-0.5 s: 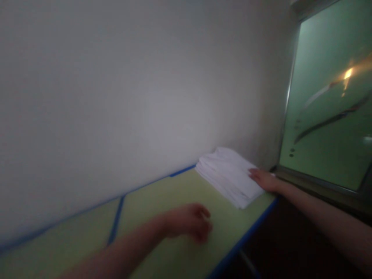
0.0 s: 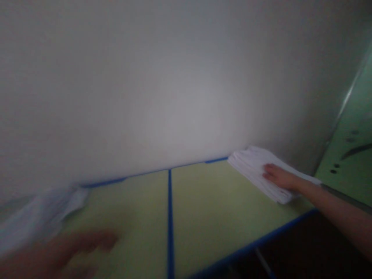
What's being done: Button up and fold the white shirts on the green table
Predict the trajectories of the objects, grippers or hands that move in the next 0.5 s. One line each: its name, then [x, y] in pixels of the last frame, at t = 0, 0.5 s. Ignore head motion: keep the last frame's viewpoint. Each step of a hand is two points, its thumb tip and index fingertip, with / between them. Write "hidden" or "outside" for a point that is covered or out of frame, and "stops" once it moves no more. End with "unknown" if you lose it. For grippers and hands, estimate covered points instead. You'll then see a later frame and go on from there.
white button-up shirt: [38, 217] outside
right hand: [266, 176]/[264, 169] [165, 187]/[167, 180]

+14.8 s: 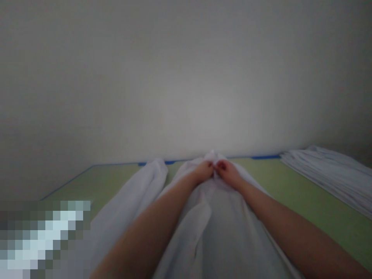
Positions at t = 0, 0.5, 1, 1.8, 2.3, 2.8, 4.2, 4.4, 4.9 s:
right hand: [215, 168]/[217, 169] [214, 169]/[215, 168] [214, 169]/[215, 168] [216, 168]/[216, 167] [222, 163]/[223, 163] [224, 168]/[222, 171] [219, 173]/[222, 180] stops

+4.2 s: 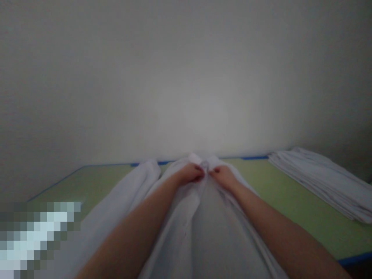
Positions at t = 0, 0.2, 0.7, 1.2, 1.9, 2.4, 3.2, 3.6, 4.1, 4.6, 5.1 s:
left hand: [204, 177]/[203, 179] [206, 177]/[205, 178] [209, 178]/[209, 179] [208, 178]/[208, 180] [208, 178]/[208, 180] [210, 177]/[209, 177] [211, 175]/[211, 176] [211, 178]/[210, 179] [209, 177]/[208, 180] [209, 179]/[209, 175] [201, 168]/[202, 166]
right hand: [210, 174]/[213, 180] [212, 177]/[213, 180] [211, 176]/[212, 178] [211, 176]/[209, 181] [210, 178]/[208, 179] [211, 176]/[209, 178] [211, 177]/[210, 177] [211, 176]/[212, 178] [213, 176]/[213, 178] [212, 182]/[211, 182] [216, 182]/[214, 174]

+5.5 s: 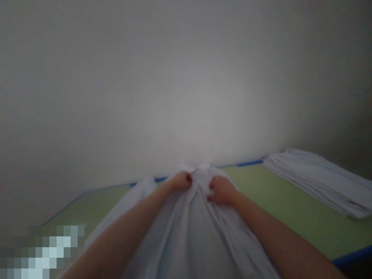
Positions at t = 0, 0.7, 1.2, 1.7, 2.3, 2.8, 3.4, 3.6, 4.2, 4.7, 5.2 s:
white button-up shirt: [202, 229] [201, 231] [200, 233] [201, 233] [202, 234] [201, 235] stops
left hand: [191, 186]/[192, 186] [196, 196]/[196, 198] [203, 189]/[202, 195] [205, 193]/[204, 197] [205, 194]/[204, 198] [205, 193]/[205, 197] [205, 196]/[204, 197] [206, 194]/[204, 196] [204, 194]/[203, 194] [204, 194]/[203, 191] [202, 195]/[201, 189]
right hand: [209, 200]/[212, 190] [212, 188]/[214, 191] [206, 184]/[206, 188] [204, 192]/[207, 195] [208, 191]/[207, 192] [205, 193]/[205, 196] [204, 196]/[203, 196] [205, 195]/[203, 196] [204, 195]/[202, 194] [204, 196]/[204, 197] [203, 195]/[206, 198]

